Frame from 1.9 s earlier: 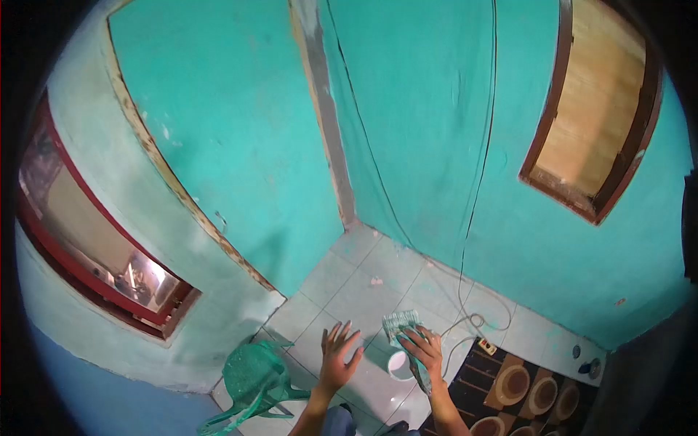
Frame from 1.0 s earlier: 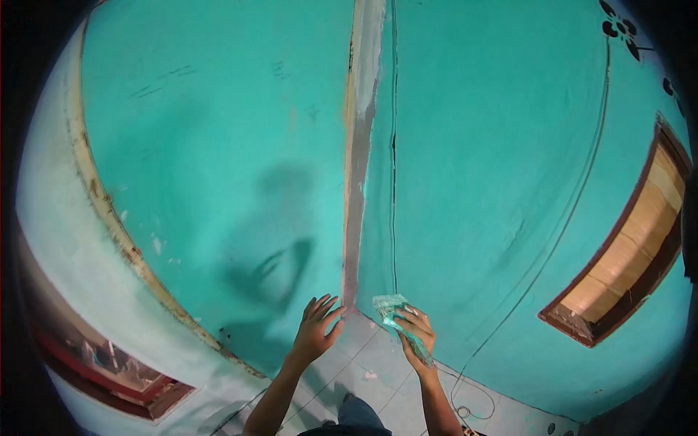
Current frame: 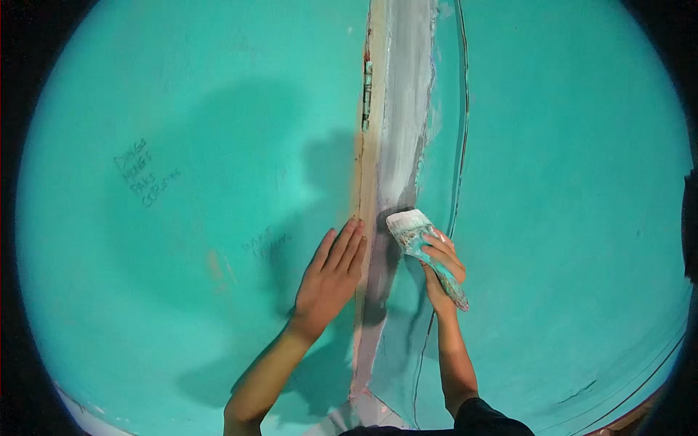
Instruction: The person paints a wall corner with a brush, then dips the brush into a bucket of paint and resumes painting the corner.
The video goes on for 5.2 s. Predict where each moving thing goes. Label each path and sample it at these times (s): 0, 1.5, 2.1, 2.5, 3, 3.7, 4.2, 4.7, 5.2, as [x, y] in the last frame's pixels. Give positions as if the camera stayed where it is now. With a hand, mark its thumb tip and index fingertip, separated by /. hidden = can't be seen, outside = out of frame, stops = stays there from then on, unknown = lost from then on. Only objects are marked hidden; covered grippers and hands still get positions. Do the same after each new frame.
wide paint-stained turquoise paintbrush: [423, 251] [421, 231] [419, 230] [417, 252] [423, 243] [411, 234] [398, 201] [397, 176] [407, 178]
left hand: [354, 262]/[357, 235] [357, 250]/[364, 218] [360, 248]/[366, 215] [359, 247]/[367, 216] [358, 249]/[366, 218] [358, 248]/[365, 217] [342, 226]/[348, 192] [339, 227]/[346, 196] [335, 225]/[343, 196]
right hand: [418, 255]/[422, 247] [425, 240]/[424, 223] [415, 236]/[416, 215] [422, 258]/[417, 238] [430, 251]/[424, 227] [410, 246]/[408, 224] [405, 209]/[403, 179] [400, 186]/[403, 153] [410, 181]/[414, 160]

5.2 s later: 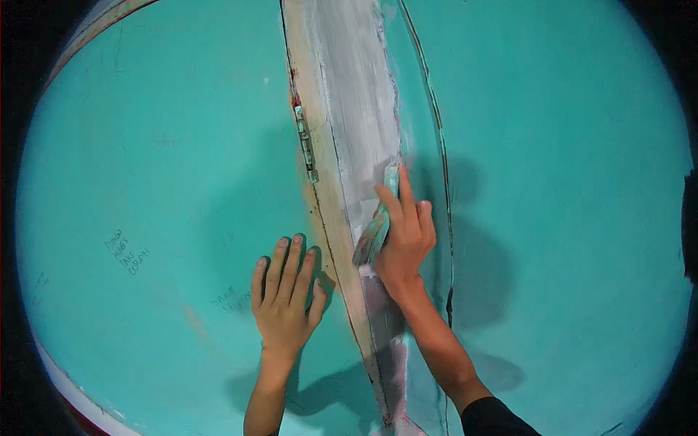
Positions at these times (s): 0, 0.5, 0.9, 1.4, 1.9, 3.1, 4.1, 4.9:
wide paint-stained turquoise paintbrush: [381, 214] [391, 251] [391, 314] [380, 308] [392, 287] [388, 299] [401, 250] [407, 224]
left hand: [311, 278]/[311, 248] [312, 281]/[315, 255] [313, 281]/[318, 257] [312, 280]/[316, 257] [318, 295]/[324, 272] [317, 293]/[322, 271] [311, 278]/[320, 255] [326, 240]/[333, 222]
right hand: [386, 216]/[382, 193] [384, 252]/[381, 235] [388, 310]/[385, 298] [378, 303]/[375, 292] [385, 285]/[385, 276] [386, 306]/[388, 280] [404, 254]/[396, 239] [406, 227]/[396, 213]

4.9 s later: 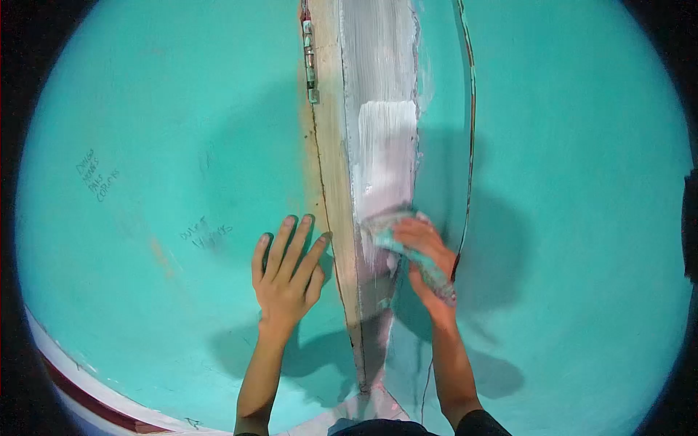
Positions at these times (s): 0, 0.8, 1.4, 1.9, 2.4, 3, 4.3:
wide paint-stained turquoise paintbrush: [406, 250] [405, 251] [403, 276] [393, 322] [389, 307] [421, 160] [397, 291]
left hand: [311, 258]/[321, 238] [307, 278]/[316, 259] [311, 274]/[318, 255] [315, 272]/[320, 255] [308, 277]/[315, 257] [307, 224]/[317, 194] [328, 281]/[334, 267]
right hand: [404, 252]/[395, 233] [404, 248]/[394, 224] [404, 275]/[391, 256] [392, 321]/[383, 310] [389, 306]/[381, 291] [425, 154]/[412, 123] [393, 289]/[384, 276]

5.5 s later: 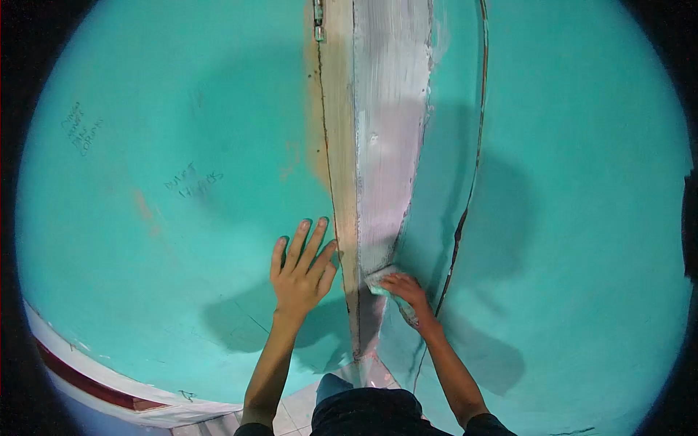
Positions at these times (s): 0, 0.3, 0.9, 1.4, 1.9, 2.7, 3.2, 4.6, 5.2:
wide paint-stained turquoise paintbrush: [394, 294] [399, 250] [401, 258] [393, 301] [387, 288] [389, 297] [393, 273] [398, 260] [403, 257]
right hand: [392, 293]/[383, 281] [395, 245]/[389, 228] [400, 258]/[389, 240] [397, 303]/[381, 288] [386, 284]/[381, 271] [389, 292]/[382, 276] [389, 274]/[382, 253] [394, 251]/[393, 230] [398, 247]/[407, 226]

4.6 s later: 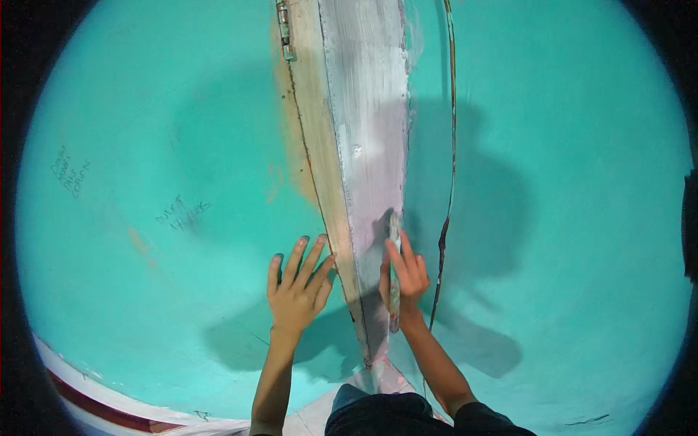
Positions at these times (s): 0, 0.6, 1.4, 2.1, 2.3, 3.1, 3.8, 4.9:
wide paint-stained turquoise paintbrush: [394, 267] [398, 264] [393, 294] [396, 272] [394, 283] [394, 307] stops
right hand: [390, 259]/[386, 238] [394, 254]/[400, 232] [389, 284]/[394, 266] [392, 256]/[400, 237] [392, 266]/[397, 249] [386, 301]/[386, 283] [390, 305]/[382, 294] [397, 307]/[385, 297]

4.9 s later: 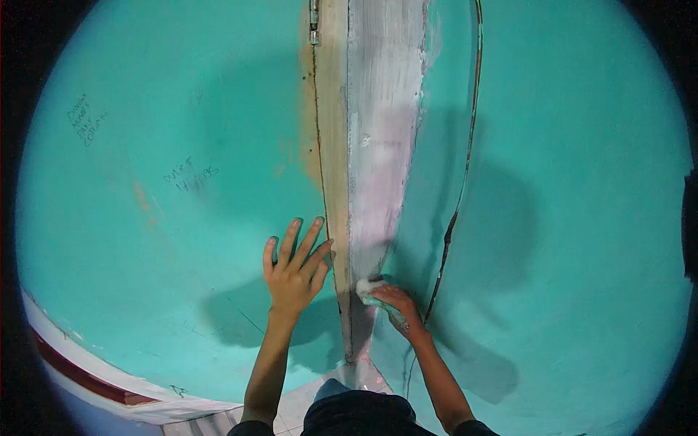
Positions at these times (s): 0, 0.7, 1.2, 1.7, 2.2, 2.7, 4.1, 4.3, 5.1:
wide paint-stained turquoise paintbrush: [381, 303] [380, 300] [387, 280] [375, 326] [387, 296] [393, 246] [394, 275] [388, 311] [383, 317]
left hand: [319, 254]/[328, 242] [326, 258]/[334, 243] [315, 297]/[317, 271] [320, 302]/[316, 277] [325, 294]/[319, 267] [318, 252]/[317, 220] [325, 265]/[324, 237] [320, 279]/[315, 252] [322, 278]/[315, 251]
right hand: [386, 301]/[375, 290] [381, 297]/[370, 284] [382, 274]/[377, 260] [373, 322]/[362, 313] [383, 290]/[377, 277] [386, 243]/[379, 222] [389, 270]/[384, 255] [384, 305]/[378, 294] [380, 312]/[373, 302]

